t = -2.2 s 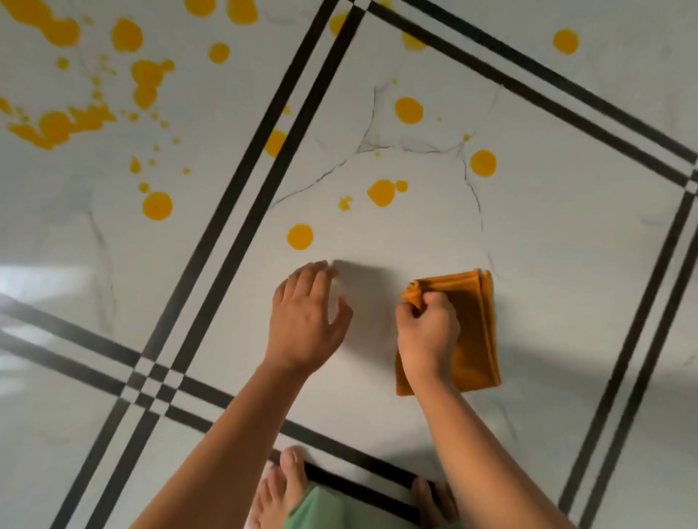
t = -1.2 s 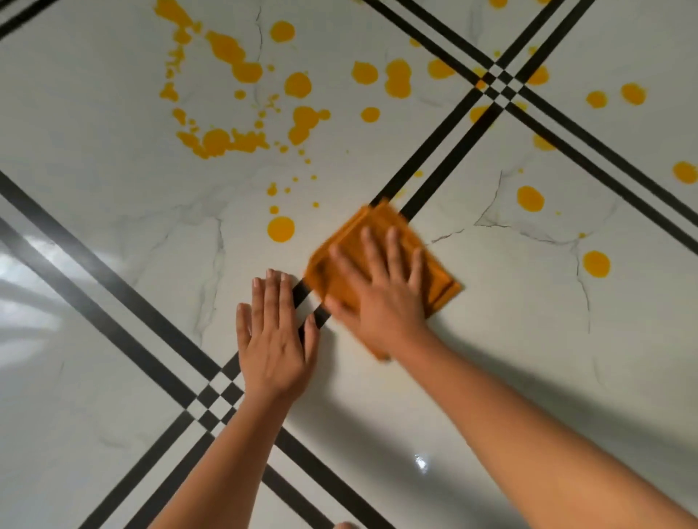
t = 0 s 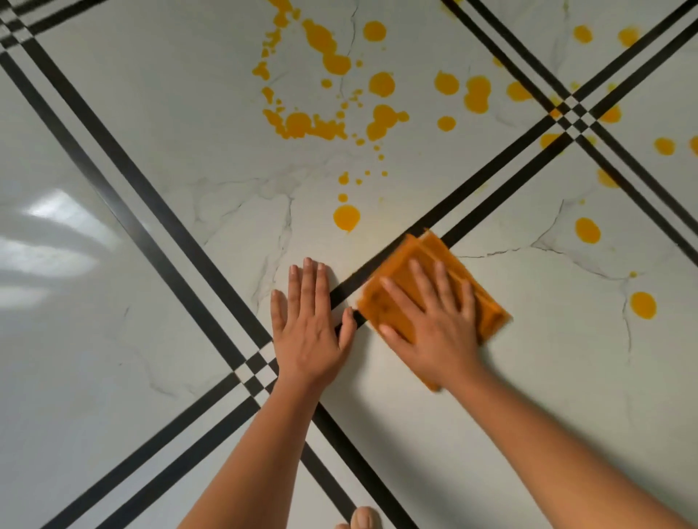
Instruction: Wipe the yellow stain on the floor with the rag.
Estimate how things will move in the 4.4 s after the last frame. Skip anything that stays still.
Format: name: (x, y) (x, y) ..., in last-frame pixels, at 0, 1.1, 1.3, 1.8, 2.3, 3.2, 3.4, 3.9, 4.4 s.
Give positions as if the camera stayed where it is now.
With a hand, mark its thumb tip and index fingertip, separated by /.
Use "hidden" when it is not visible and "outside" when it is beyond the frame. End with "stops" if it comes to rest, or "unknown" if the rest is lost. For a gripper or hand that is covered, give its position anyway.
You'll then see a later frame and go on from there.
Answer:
orange rag: (432, 309) (503, 293) (525, 262) (585, 233) (630, 223) (620, 248) (643, 304) (624, 257) (667, 263)
left hand: (349, 305)/(316, 262) (431, 293)/(409, 250) (456, 276)/(436, 235) (524, 254)/(512, 205) (592, 222)/(547, 181) (662, 266)/(640, 213) (689, 330)/(663, 274) (661, 282)/(642, 227) (696, 294)/outside
right hand: (383, 323)/(387, 275) (458, 297)/(471, 253) (475, 246)/(500, 215) (548, 255)/(533, 216) (623, 226)/(600, 192) outside outside outside outside

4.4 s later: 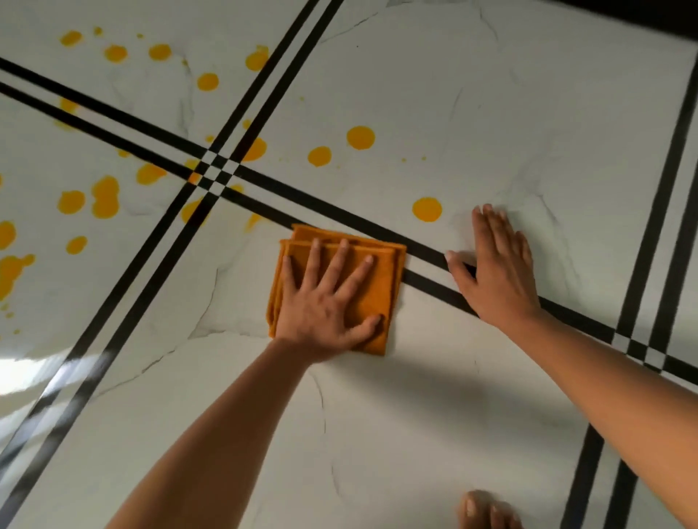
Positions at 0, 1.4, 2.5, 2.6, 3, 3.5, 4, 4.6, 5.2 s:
orange rag: (336, 290) (390, 123) (413, 104) (426, 99) (413, 81) (348, 101) (309, 108) (302, 111) (263, 39)
left hand: (378, 310)/(364, 248) (427, 147)/(420, 99) (450, 123)/(450, 75) (455, 125)/(466, 80) (452, 98)/(444, 56) (377, 125)/(378, 76) (345, 122)/(332, 72) (230, 64)/(215, 48) (199, 60)/(164, 57)
right hand: (450, 253)/(477, 214) (484, 201)/(490, 188) (506, 134)/(532, 119) (507, 134)/(532, 121) (505, 136)/(529, 122) (426, 122)/(443, 102) (364, 131)/(385, 109) (263, 102)/(297, 77) (252, 67)/(228, 41)

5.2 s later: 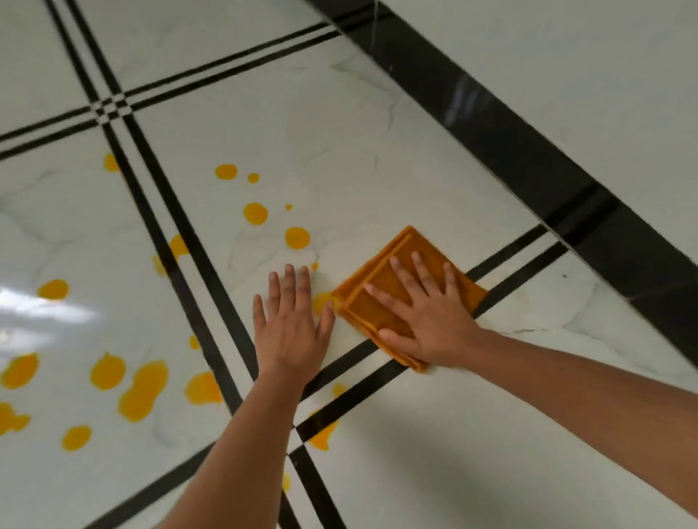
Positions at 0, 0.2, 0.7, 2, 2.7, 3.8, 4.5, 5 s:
orange rag: (409, 298) (408, 240) (409, 271) (398, 254) (363, 286) (324, 395) (257, 492) (267, 498)
left hand: (328, 298)/(297, 261) (324, 303)/(289, 266) (315, 278)/(283, 241) (315, 285)/(286, 250) (292, 317)/(264, 278) (235, 473)/(197, 424) outside/(120, 501) (168, 515)/(129, 470)
right hand: (381, 321)/(372, 273) (370, 258)/(370, 215) (367, 248)/(395, 215) (349, 260)/(344, 219) (311, 294)/(310, 246) (260, 431)/(249, 368) (240, 456)/(238, 454) (288, 447)/(300, 453)

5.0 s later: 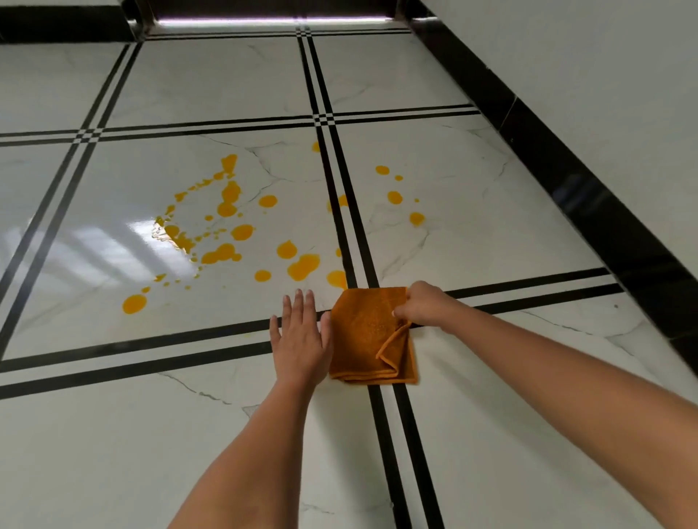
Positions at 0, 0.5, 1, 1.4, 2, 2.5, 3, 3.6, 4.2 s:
orange rag: (372, 335) (373, 334) (339, 330) (345, 376) (323, 354) (325, 349) (240, 333) (243, 361) (192, 319)
left hand: (324, 311)/(305, 287) (412, 336)/(392, 294) (374, 331)/(352, 293) (382, 381)/(364, 334) (358, 353)/(337, 314) (354, 362)/(351, 316) (265, 333)/(240, 306) (267, 365)/(260, 322) (90, 342)/(60, 325)
right hand: (393, 313)/(403, 313) (424, 304)/(423, 288) (424, 317)/(428, 291) (415, 355)/(412, 321) (408, 354)/(407, 323) (391, 344)/(391, 308) (331, 345)/(343, 316) (317, 350)/(332, 314) (159, 342)/(165, 295)

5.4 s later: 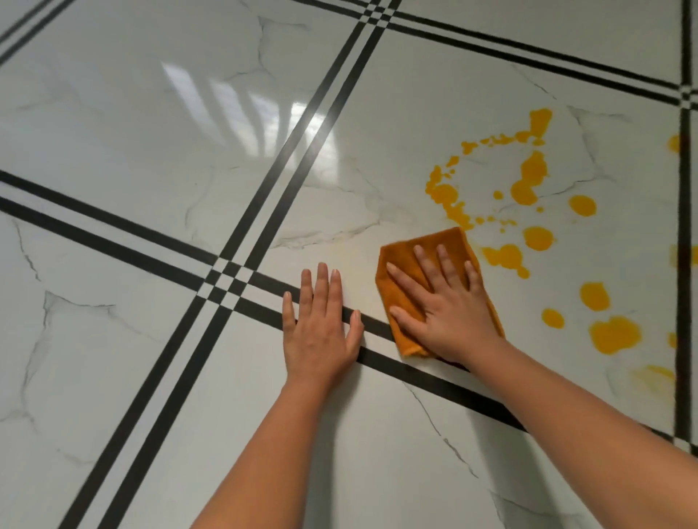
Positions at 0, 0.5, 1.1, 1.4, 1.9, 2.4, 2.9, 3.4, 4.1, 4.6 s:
orange rag: (438, 293) (513, 371) (625, 377) (654, 348) (646, 372) (691, 360) outside outside outside outside
left hand: (353, 311)/(329, 275) (428, 337)/(413, 297) (553, 374)/(541, 318) (568, 377)/(554, 323) (551, 347)/(524, 293) (586, 368)/(563, 309) outside/(679, 353) outside outside outside
right hand: (395, 305)/(394, 256) (466, 376)/(469, 327) (573, 374)/(581, 322) (600, 340)/(617, 296) (603, 386)/(595, 330) (638, 340)/(664, 303) outside outside outside outside

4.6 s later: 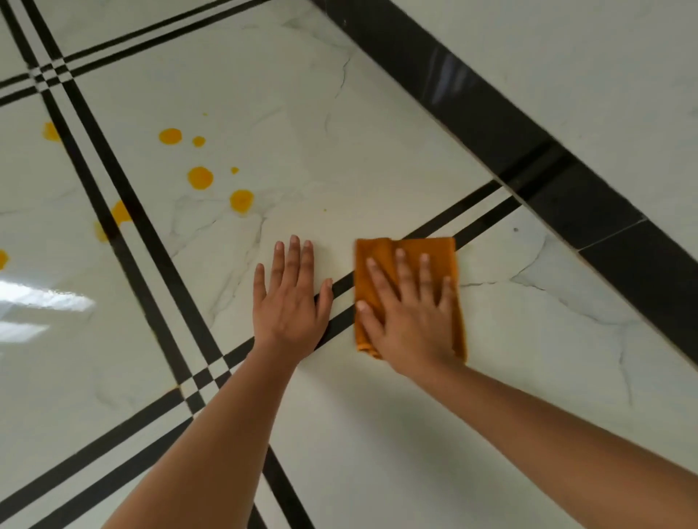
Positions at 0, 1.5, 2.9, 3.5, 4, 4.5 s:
orange rag: (409, 299) hidden hidden outside (73, 135) (45, 176)

